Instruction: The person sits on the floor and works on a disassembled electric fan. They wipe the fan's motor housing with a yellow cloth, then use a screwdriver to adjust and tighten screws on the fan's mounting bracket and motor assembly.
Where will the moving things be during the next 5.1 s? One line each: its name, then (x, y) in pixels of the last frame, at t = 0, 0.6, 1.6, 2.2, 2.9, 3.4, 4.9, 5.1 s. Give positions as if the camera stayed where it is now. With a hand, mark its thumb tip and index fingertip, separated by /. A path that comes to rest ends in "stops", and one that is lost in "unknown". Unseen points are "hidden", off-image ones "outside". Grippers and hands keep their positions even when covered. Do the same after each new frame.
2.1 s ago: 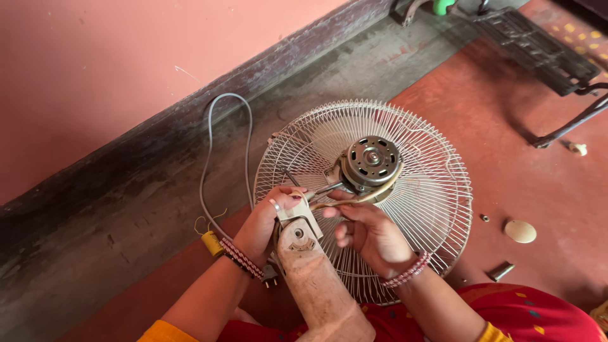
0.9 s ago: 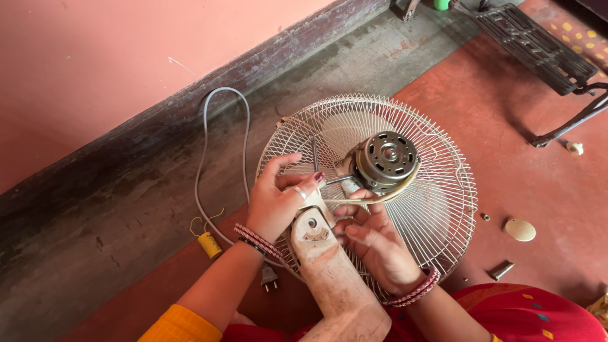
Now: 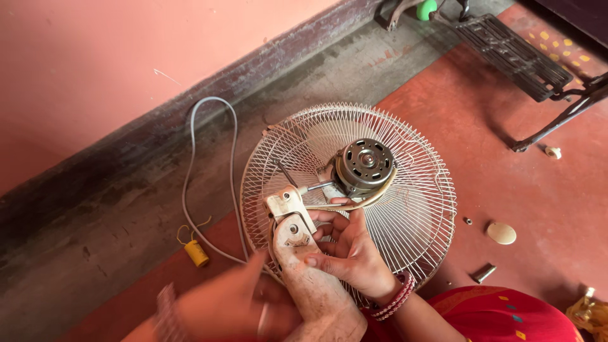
fan head with white wire grille and metal motor: (351, 197) (357, 213) (387, 208) (389, 199) (374, 192) (375, 192) (365, 195) (363, 195)
white fan mounting bracket with grey cord: (325, 304) (289, 328) (246, 260) (247, 220) (228, 235) (225, 234) (223, 264) (219, 273)
left hand: (287, 303)/(291, 246) outside/(228, 325) (180, 240)/(218, 221) (214, 219)/(239, 198) (291, 214)/(271, 160) (288, 207)/(273, 161) (302, 227)/(276, 177) (304, 235)/(277, 184)
right hand: (312, 262)/(332, 201) (324, 255)/(329, 203) (339, 238)/(344, 190) (366, 186)/(407, 139) (362, 197)/(382, 151) (366, 203)/(381, 156) (368, 210)/(375, 159) (371, 208)/(378, 157)

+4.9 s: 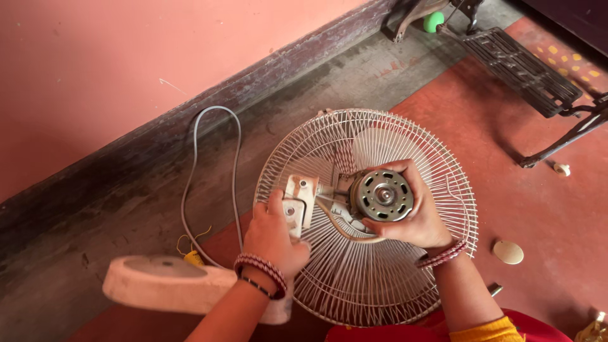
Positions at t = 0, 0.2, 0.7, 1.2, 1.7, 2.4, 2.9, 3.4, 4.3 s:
white fan mounting bracket with grey cord: (219, 287) (215, 297) (203, 286) (203, 286) (203, 286) (230, 294) (240, 298) (222, 299) (247, 309)
left hand: (302, 242)/(276, 189) (303, 250)/(276, 196) (259, 172)/(266, 151) (213, 170)/(278, 140) (297, 188)/(308, 151) (273, 164)/(274, 163) (272, 171)/(279, 162) (306, 180)/(282, 186) (310, 166)/(313, 172)
right hand: (371, 227)/(379, 173) (375, 225)/(382, 172) (368, 220)/(377, 165) (300, 276)/(279, 236) (250, 316)/(241, 270) (385, 178)/(378, 168) (396, 180)/(386, 170) (396, 178)/(385, 169) (382, 185)/(372, 171)

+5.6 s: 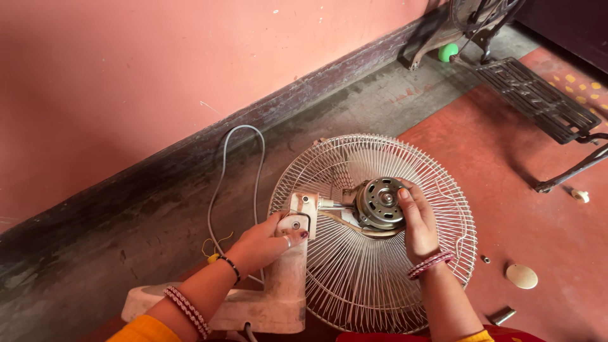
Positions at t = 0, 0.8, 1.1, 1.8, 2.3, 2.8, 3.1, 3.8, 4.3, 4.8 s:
fan head with white wire grille and metal motor: (373, 228) (383, 243) (380, 248) (360, 267) (366, 259) (366, 259) (373, 259) (374, 259) (373, 264) (371, 254)
white fan mounting bracket with grey cord: (249, 306) (247, 283) (226, 236) (193, 221) (207, 229) (202, 233) (207, 223) (223, 184) (205, 192) (249, 313)
left hand: (303, 235)/(290, 217) (307, 227)/(295, 197) (273, 224)/(269, 163) (304, 337)/(314, 335) outside (195, 285)/(143, 197) (186, 282)/(168, 187) (166, 239)/(177, 151) (156, 247)/(176, 164) outside/(199, 318)
right hand: (405, 192)/(391, 182) (302, 308)/(278, 269) (284, 281)/(286, 213) (272, 271)/(269, 202) (292, 272)/(282, 207) (291, 274)/(283, 204) (290, 267)/(283, 202) (304, 226)/(293, 167) (270, 239)/(263, 181) (349, 206)/(341, 179)

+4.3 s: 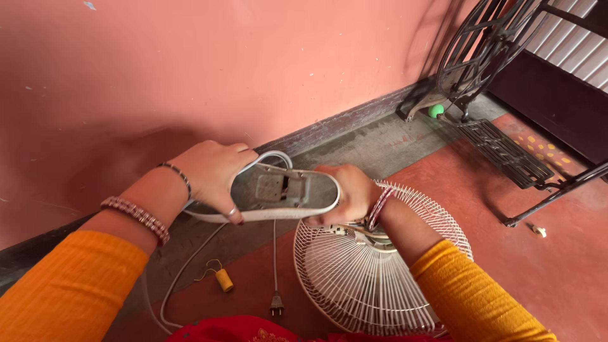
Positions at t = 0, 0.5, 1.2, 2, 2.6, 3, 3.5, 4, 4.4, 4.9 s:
white fan mounting bracket with grey cord: (261, 192) (275, 300) (287, 312) (287, 304) (286, 307) (286, 308) (268, 307) (248, 297) (244, 258) (266, 192)
left hand: (235, 223)/(249, 168) (238, 327)/(248, 288) (317, 236)/(307, 231) (321, 220)/(323, 222) (324, 220)/(325, 223) (319, 217)/(322, 227) (306, 216)/(306, 226) (310, 218)/(307, 226) (360, 187)/(342, 195) (403, 231)/(377, 212)
right hand: (312, 225)/(307, 186) (362, 214)/(356, 194) (344, 207)/(346, 207) (372, 201)/(373, 207) (374, 200)/(376, 206) (372, 204)/(374, 207) (373, 204)/(375, 210) (386, 200)/(393, 196) (392, 180)/(356, 217) (373, 223)/(365, 234)

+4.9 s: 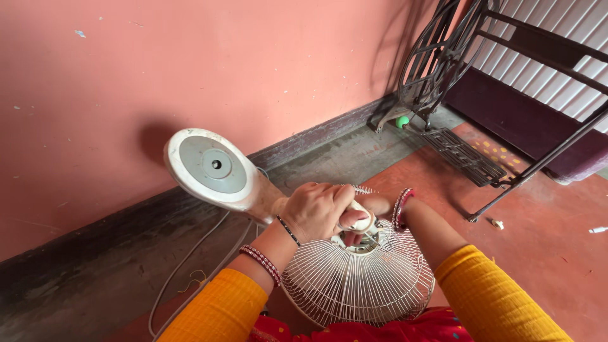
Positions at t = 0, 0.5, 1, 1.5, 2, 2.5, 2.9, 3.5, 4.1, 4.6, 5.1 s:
fan head with white wire grille and metal motor: (357, 253) (359, 251) (358, 251) (358, 242) (358, 240) (360, 238) (353, 239) (348, 233) (347, 228) (348, 231) (352, 235)
white fan mounting bracket with grey cord: (243, 188) (246, 222) (282, 237) (288, 254) (254, 213) (274, 168) (254, 163) (244, 169) (259, 151) (279, 151) (281, 148)
left hand: (365, 215)/(343, 200) (344, 210)/(323, 202) (337, 197)/(327, 199) (287, 243)/(332, 280) (298, 229)/(298, 219) (328, 187)/(322, 181) (299, 173)/(291, 170) (291, 186)/(277, 178) (299, 178)/(292, 169) (311, 189)/(303, 170) (318, 188)/(296, 160)
right hand: (343, 215)/(338, 227) (366, 157)/(357, 153) (384, 142)/(377, 165) (358, 229)/(365, 247) (405, 241)/(384, 242) (378, 208)/(377, 194) (353, 191)/(358, 200) (349, 191)/(350, 187) (327, 208)/(329, 204) (328, 207)/(334, 205) (334, 212)/(335, 212)

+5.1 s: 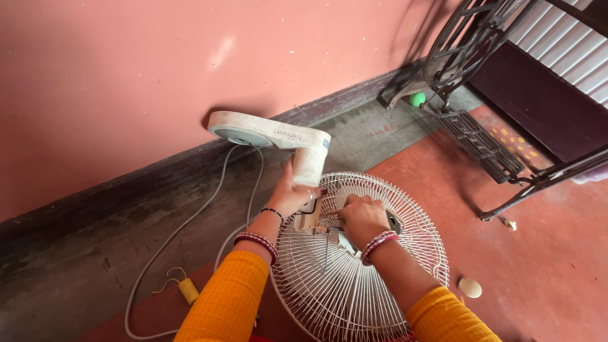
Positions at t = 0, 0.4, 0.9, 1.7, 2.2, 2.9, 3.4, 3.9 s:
white fan mounting bracket with grey cord: (281, 138) (280, 140) (271, 134) (266, 144) (271, 144) (277, 144) (278, 148) (288, 154)
left hand: (322, 191)/(298, 153) (319, 191)/(292, 157) (310, 186)/(281, 151) (308, 193)/(278, 161) (312, 193)/(283, 162) (318, 192)/(292, 165) (320, 191)/(292, 168) (325, 200)/(297, 175)
right hand: (340, 224)/(341, 222) (341, 230)/(341, 223) (346, 233)/(339, 227) (347, 234)/(342, 230) (346, 236)/(341, 233) (347, 238)/(342, 237) (341, 233)/(339, 231) (373, 199)/(367, 209)

